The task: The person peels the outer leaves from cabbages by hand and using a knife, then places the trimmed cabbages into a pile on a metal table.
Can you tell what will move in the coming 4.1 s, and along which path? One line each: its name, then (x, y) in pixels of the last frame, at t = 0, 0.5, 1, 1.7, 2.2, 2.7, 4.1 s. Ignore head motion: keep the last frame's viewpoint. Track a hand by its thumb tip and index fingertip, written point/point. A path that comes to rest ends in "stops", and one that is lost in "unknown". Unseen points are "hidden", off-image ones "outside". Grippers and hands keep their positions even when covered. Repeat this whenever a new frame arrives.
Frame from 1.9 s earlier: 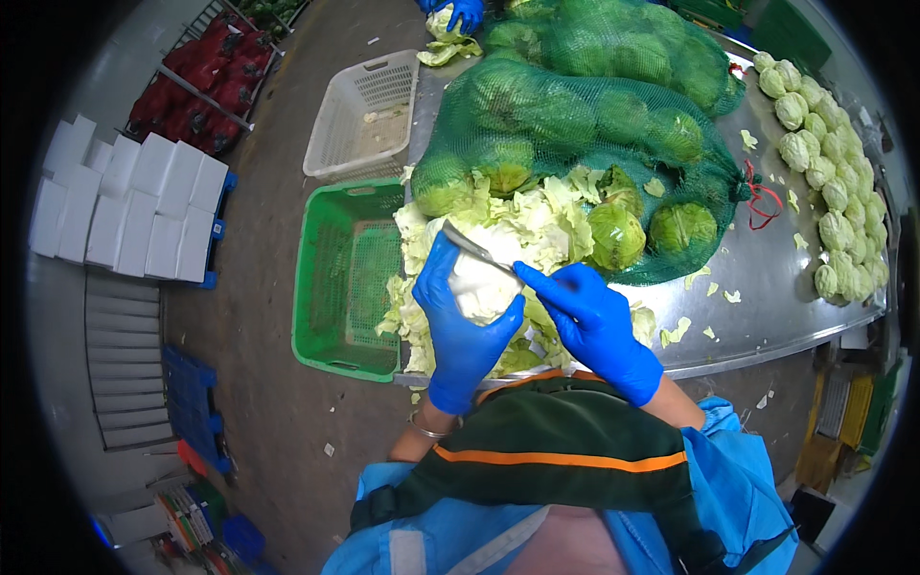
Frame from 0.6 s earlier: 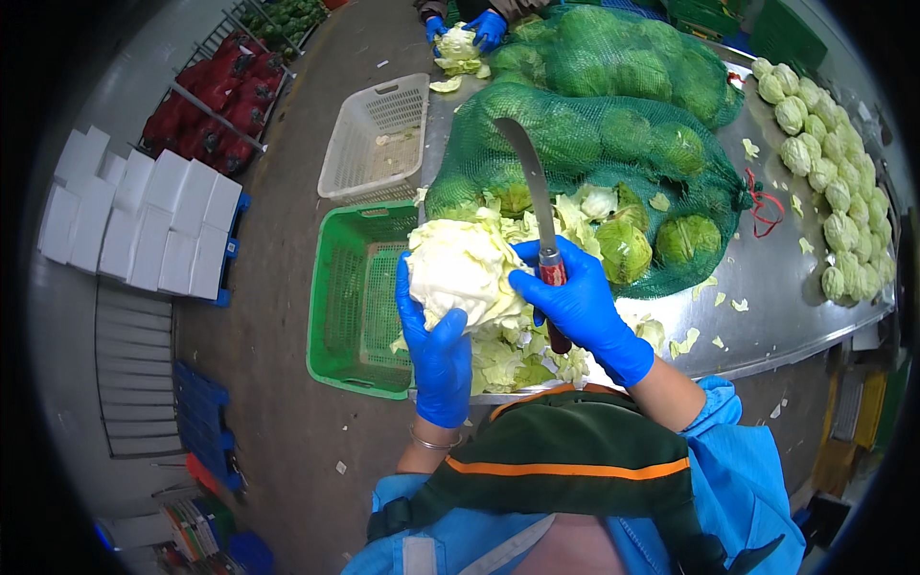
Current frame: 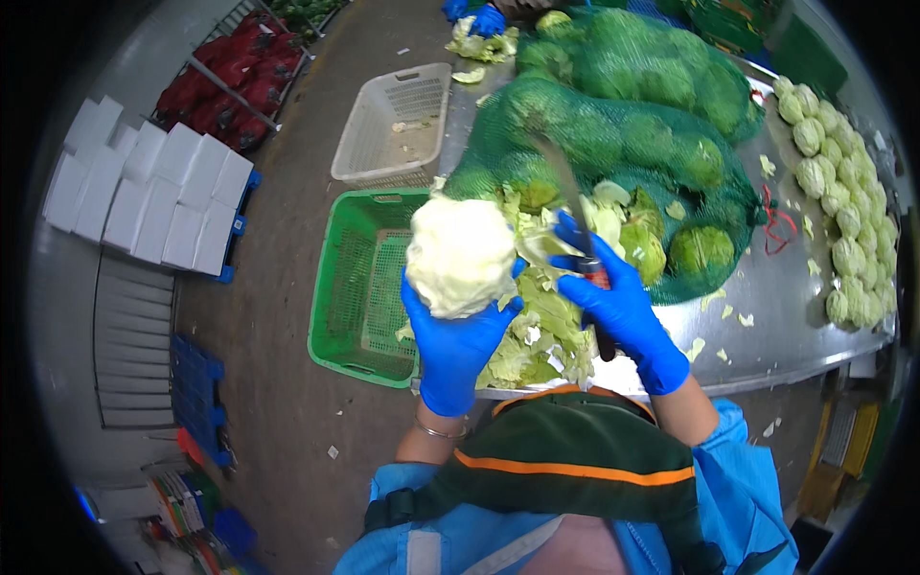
curved knife with red handle: (584, 244) (609, 294) (615, 238) (554, 289) (607, 326) (629, 241) (742, 387)
pale white cabbage: (460, 256) (494, 250) (490, 272) (498, 284) (490, 272) (458, 275) (720, 361)
left hand: (407, 273)/(460, 235) (463, 257)/(475, 231) (433, 296)/(473, 248) (442, 287)/(477, 249) (449, 278)/(479, 253) (410, 285)/(448, 252) (494, 428)/(547, 390)
right hand: (562, 277)/(571, 220) (553, 310)/(558, 278) (598, 251)/(597, 220) (548, 328)/(543, 252) (565, 372)/(553, 305) (580, 281)/(586, 252) (747, 373)/(729, 355)

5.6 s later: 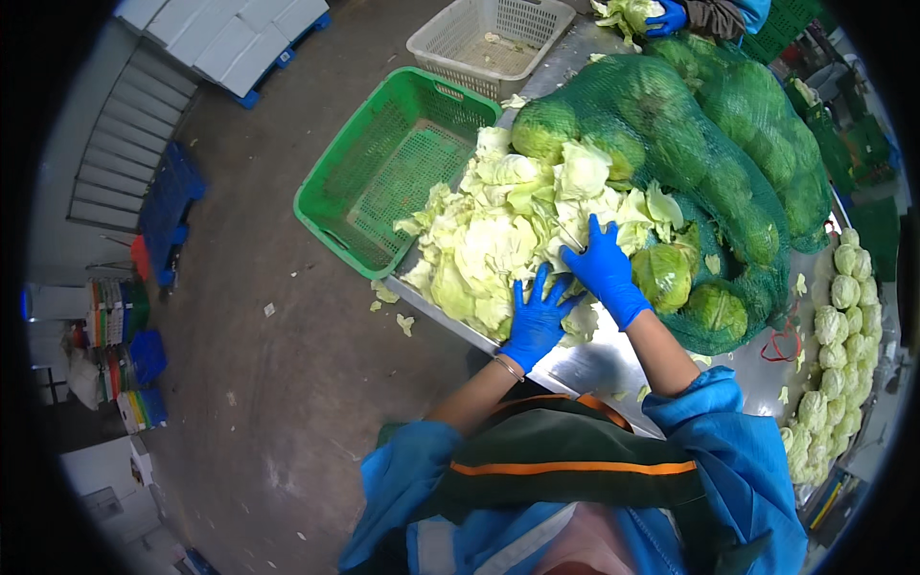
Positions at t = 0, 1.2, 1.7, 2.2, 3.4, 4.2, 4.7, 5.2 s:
curved knife with red handle: (578, 247) (666, 352) (618, 332) (572, 304) (651, 349) (638, 317) (635, 292) (624, 266)
green cabbage: (661, 276) (597, 313) (556, 287) (558, 278) (592, 276) (594, 288) (602, 263) (591, 271)
heap of loose cabbage leaves: (482, 256) (413, 178) stops
left hand: (565, 320)/(578, 292) (591, 346)/(595, 278) (556, 315)/(542, 244) (565, 301)/(549, 235) (592, 275)/(578, 241) (524, 266)/(524, 232) (608, 295)/(593, 228) (596, 296)/(587, 235)
right hand: (564, 251)/(594, 214) (647, 357)/(657, 343) (609, 344)/(621, 315) (567, 319)/(575, 316) (661, 360)/(634, 361) (608, 315)/(622, 310) (628, 298)/(645, 272) (622, 274)/(625, 249)

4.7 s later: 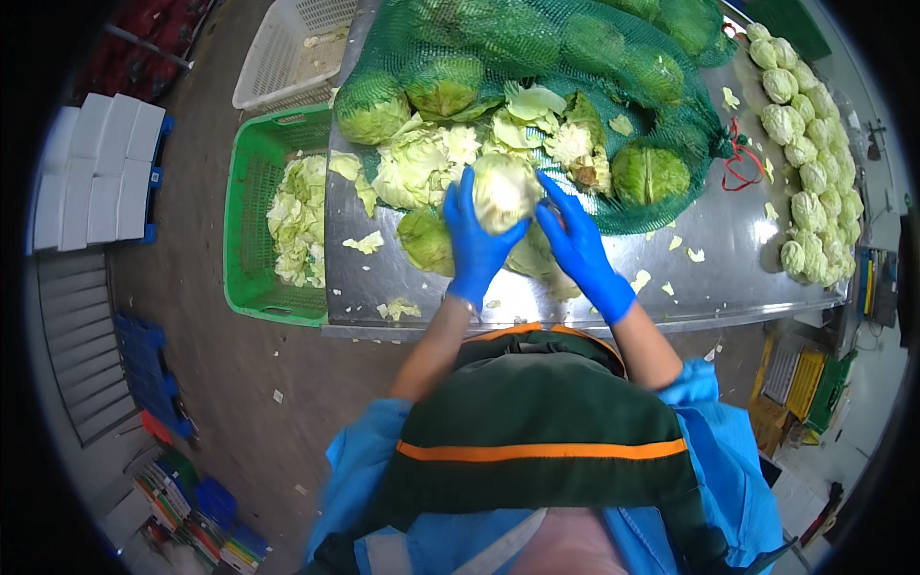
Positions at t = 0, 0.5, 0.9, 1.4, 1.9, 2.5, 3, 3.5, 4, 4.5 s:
curved knife with red handle: (548, 206) (523, 186) (529, 204) (554, 172) (605, 176) (593, 166) (570, 223) (534, 229) (529, 229) (565, 227)
green cabbage: (502, 194) (497, 208) (496, 212) (496, 256) (437, 202) (425, 221) (504, 248) (505, 254) (500, 245) (512, 263)
left hand: (526, 222)/(468, 169) (512, 231)/(470, 178) (510, 234)/(469, 182) (483, 289)/(446, 200) (385, 256)/(394, 195) (401, 271)/(384, 214) (484, 254)/(465, 193) (521, 275)/(474, 221) (518, 270)/(472, 216) (528, 296)/(500, 237)
right hand: (544, 216)/(547, 180) (525, 195)/(516, 167) (540, 215)/(530, 181) (540, 182)/(540, 177) (564, 192)/(562, 192) (554, 195)/(548, 188) (550, 226)/(544, 219) (557, 258)/(540, 228) (537, 238)/(519, 218) (544, 237)/(567, 191)

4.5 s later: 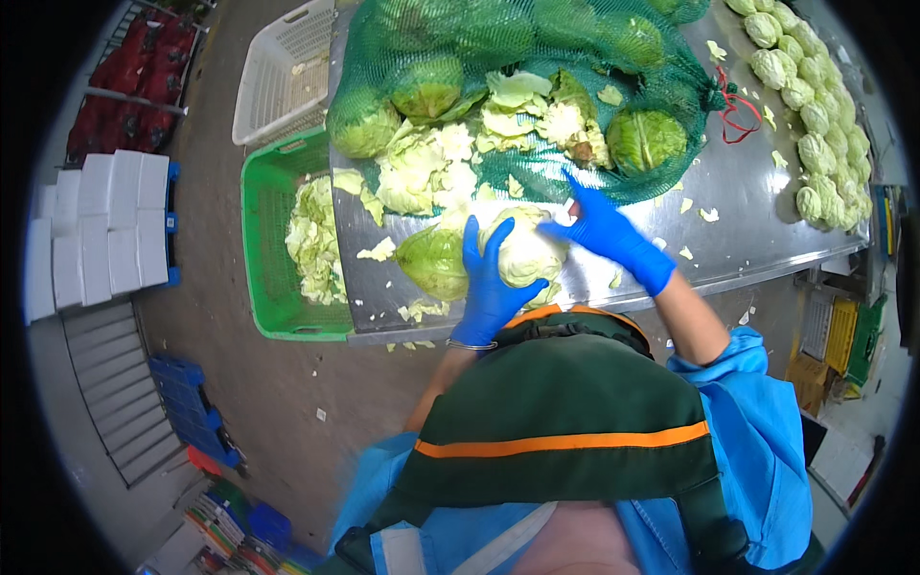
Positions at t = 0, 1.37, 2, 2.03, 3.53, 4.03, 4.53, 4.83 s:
curved knife with red handle: (572, 206) (596, 164) (616, 163) (630, 168) (522, 205) (553, 201) (545, 194) (605, 164)
green cabbage: (523, 249) (445, 242) (524, 165) (521, 164) (488, 217) (509, 233) (455, 188) (432, 201)
left hand: (543, 280)/(507, 224) (419, 244)/(431, 197) (539, 261)/(415, 131) (538, 261)/(409, 131) (507, 223)/(455, 193) (528, 258)/(476, 205) (487, 269)/(361, 178) (379, 247)/(405, 189)
right hand: (552, 218)/(568, 170) (593, 149)/(567, 144) (601, 188)/(578, 149) (596, 194)/(576, 142) (524, 213)/(510, 193) (534, 206)/(549, 182) (520, 219)/(523, 193) (583, 173)/(573, 178)

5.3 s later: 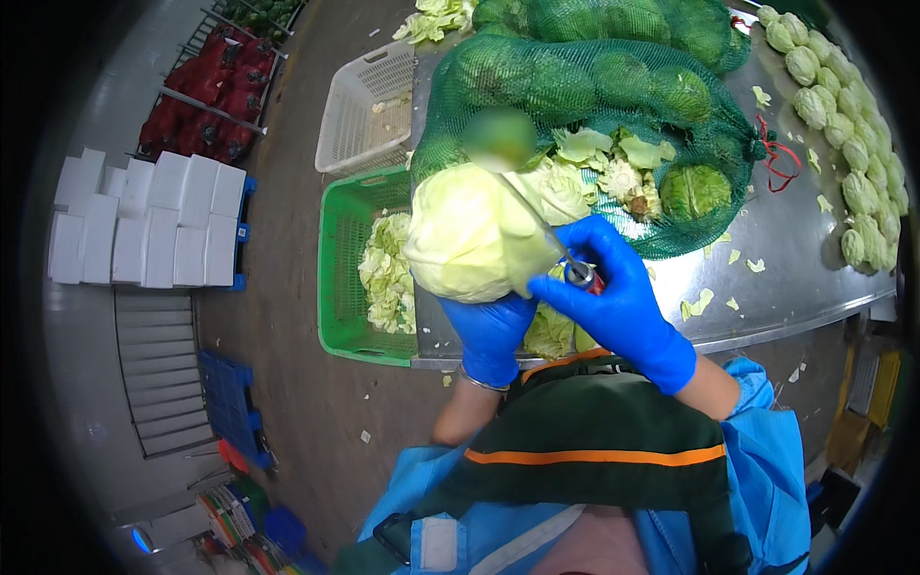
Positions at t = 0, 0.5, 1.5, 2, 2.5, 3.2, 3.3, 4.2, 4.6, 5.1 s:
curved knife with red handle: (563, 256) (631, 211) (739, 260) (839, 294) (889, 219) (732, 180) (733, 188) (682, 280) (642, 293) (641, 288)
green cabbage: (469, 233) (545, 232) (705, 251) (848, 252) hidden hidden hidden hidden hidden hidden
dark green cabbage: (696, 194) (696, 194) (696, 194) (696, 194) (696, 194) (696, 194) (700, 198) (624, 287) (618, 282) (613, 276)
left hand: (432, 261)/(486, 214) (407, 291)/(464, 213) (683, 233)/(681, 186) (822, 213)/(815, 205) (753, 218)/(739, 201) (673, 225)/(658, 209) (661, 203)/(657, 208) (629, 322)/(610, 261) (628, 300)/(578, 256) (623, 281)/(586, 237)
right hand: (540, 290)/(559, 232) (633, 219)/(592, 187) (745, 248)/(710, 218) (858, 276)/(849, 251) (899, 211)/(888, 194) (720, 173)/(718, 164) (723, 184)/(718, 186) (682, 299)/(676, 264) (649, 309)/(655, 302) (643, 298)/(646, 296)

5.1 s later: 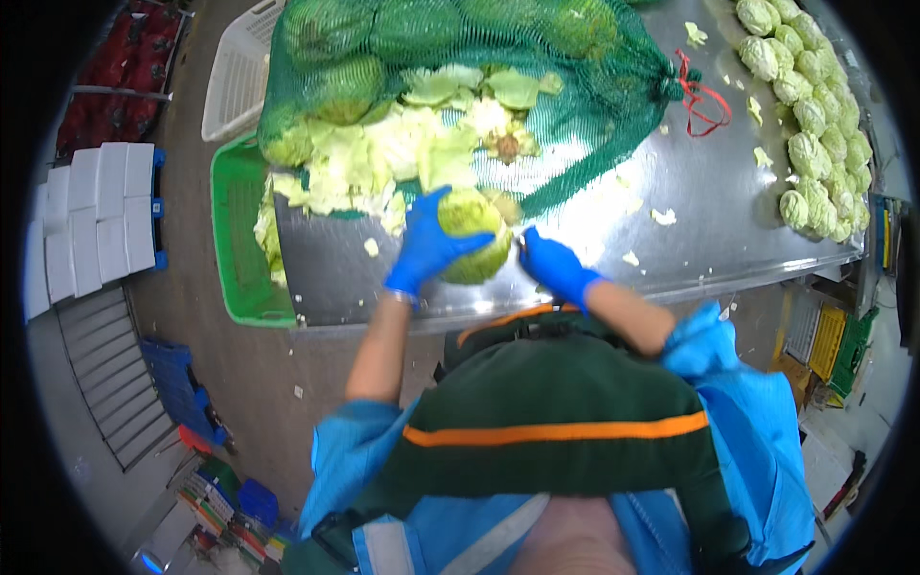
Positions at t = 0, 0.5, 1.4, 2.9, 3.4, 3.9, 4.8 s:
curved knife with red handle: (520, 239) (579, 161) (557, 218) (519, 195) (529, 205) (566, 247) (544, 241)
dark green cabbage: (470, 234) (497, 222) (498, 243) (498, 241) (497, 241) (512, 215) (479, 268)
left hand: (486, 238)/(445, 189) (505, 232)/(451, 183) (402, 274)/(386, 245) (502, 232)/(442, 182) (394, 186)/(393, 178) (528, 231)/(486, 172) (478, 293)/(463, 239)
right hand: (521, 250)/(527, 246) (554, 164)/(555, 153) (536, 242)/(544, 223) (511, 233)/(512, 191) (518, 226)/(513, 192) (564, 262)/(562, 225) (525, 250)/(531, 242)

